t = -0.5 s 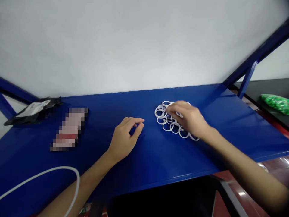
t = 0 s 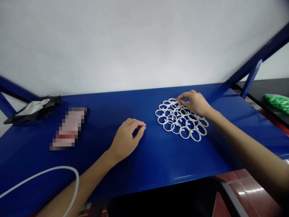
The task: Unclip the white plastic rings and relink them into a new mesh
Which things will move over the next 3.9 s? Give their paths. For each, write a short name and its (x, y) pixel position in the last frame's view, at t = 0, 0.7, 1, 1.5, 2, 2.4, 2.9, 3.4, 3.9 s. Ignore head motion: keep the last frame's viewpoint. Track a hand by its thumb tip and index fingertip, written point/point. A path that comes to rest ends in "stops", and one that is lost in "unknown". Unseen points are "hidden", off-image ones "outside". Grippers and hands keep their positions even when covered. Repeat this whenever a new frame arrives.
left hand: (143, 127)/(145, 128) (144, 127)/(146, 128) (142, 125)/(143, 125) (136, 121)/(133, 114) stops
right hand: (179, 100)/(177, 101) (179, 99)/(177, 99) (178, 99)/(175, 96) (142, 150)/(140, 135) (143, 148)/(141, 135) stops

